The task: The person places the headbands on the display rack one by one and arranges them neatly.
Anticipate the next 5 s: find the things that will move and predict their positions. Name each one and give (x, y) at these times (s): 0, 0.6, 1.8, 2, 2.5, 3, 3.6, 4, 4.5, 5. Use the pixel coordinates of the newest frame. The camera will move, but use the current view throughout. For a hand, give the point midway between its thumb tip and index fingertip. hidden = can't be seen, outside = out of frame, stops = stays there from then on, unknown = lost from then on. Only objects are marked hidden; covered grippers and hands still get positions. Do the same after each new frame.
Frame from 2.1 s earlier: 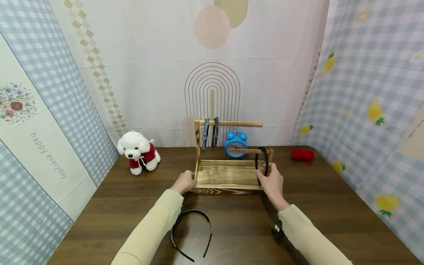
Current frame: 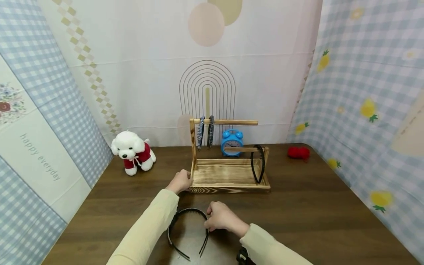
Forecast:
black toothed headband: (188, 231) (194, 226) (212, 195) (215, 189) (220, 177) (220, 169) (222, 163) (224, 161) (229, 160) (235, 159)
right hand: (208, 220) (210, 220) (225, 195) (228, 189) (231, 181) (229, 173) (228, 168) (229, 166) (233, 166) (238, 166)

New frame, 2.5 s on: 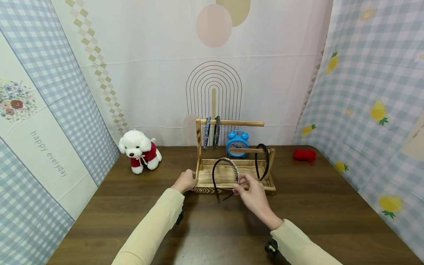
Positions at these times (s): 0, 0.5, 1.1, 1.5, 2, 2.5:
black toothed headband: (225, 177) (226, 170) (227, 164) (229, 162) (235, 160) (240, 160)
right hand: (236, 181) (235, 173) (233, 169) (235, 167) (238, 167) (243, 166)

